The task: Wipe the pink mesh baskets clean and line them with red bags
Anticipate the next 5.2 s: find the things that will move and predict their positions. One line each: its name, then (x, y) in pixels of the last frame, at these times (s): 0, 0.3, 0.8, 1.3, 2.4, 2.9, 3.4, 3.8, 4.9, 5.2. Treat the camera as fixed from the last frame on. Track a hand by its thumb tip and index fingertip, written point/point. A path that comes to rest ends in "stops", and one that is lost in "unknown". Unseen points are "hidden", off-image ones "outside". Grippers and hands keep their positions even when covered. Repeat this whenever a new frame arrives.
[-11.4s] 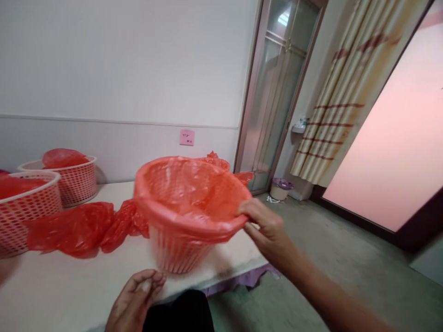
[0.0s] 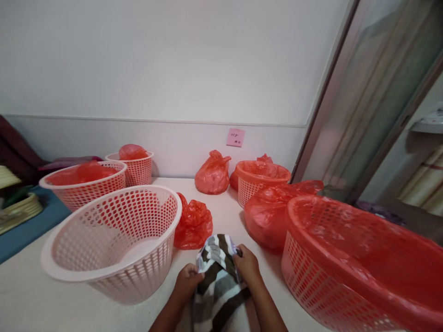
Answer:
striped cleaning cloth: (219, 281) (219, 279) (216, 289) (210, 286) (214, 274) (208, 282) (227, 292) stops
left hand: (205, 267)/(203, 273) (207, 263)/(209, 266) (200, 252)/(211, 265) (194, 251)/(196, 257) (187, 272)/(193, 256) unknown
right hand: (236, 255)/(234, 254) (240, 248)/(238, 243) (221, 303)/(211, 302) (237, 291)/(230, 291) (242, 245)/(239, 238) (234, 271)/(229, 262) (254, 276)/(256, 273) (257, 265)/(253, 257) unknown

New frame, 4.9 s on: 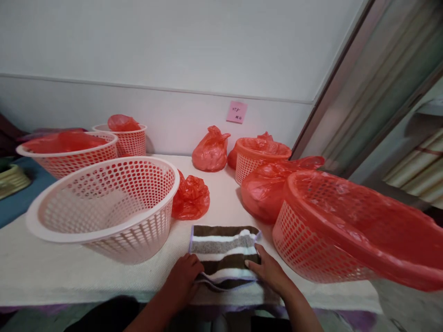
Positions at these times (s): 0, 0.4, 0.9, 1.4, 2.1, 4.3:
pink mesh basket: (113, 208) (113, 208) (113, 208) (113, 208) (113, 208) (138, 277)
striped cleaning cloth: (224, 255) (222, 256) (214, 257) (205, 262) (205, 264) (267, 208)
left hand: (197, 284)/(204, 278) (195, 284)/(201, 275) (189, 293)/(201, 281) (184, 247)/(185, 255) (197, 255)/(202, 247) (36, 286)/(58, 228)

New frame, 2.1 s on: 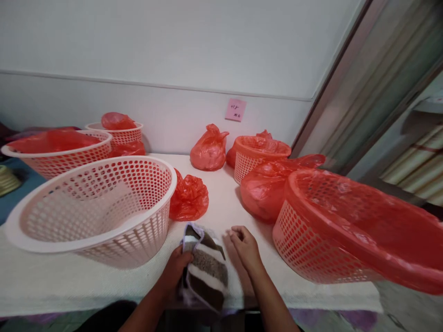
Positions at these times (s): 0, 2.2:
pink mesh basket: (102, 211) (130, 290)
striped cleaning cloth: (204, 267) (270, 210)
left hand: (195, 258)/(201, 249) (7, 308)/(36, 239)
right hand: (228, 232)/(229, 232) (260, 205)/(267, 190)

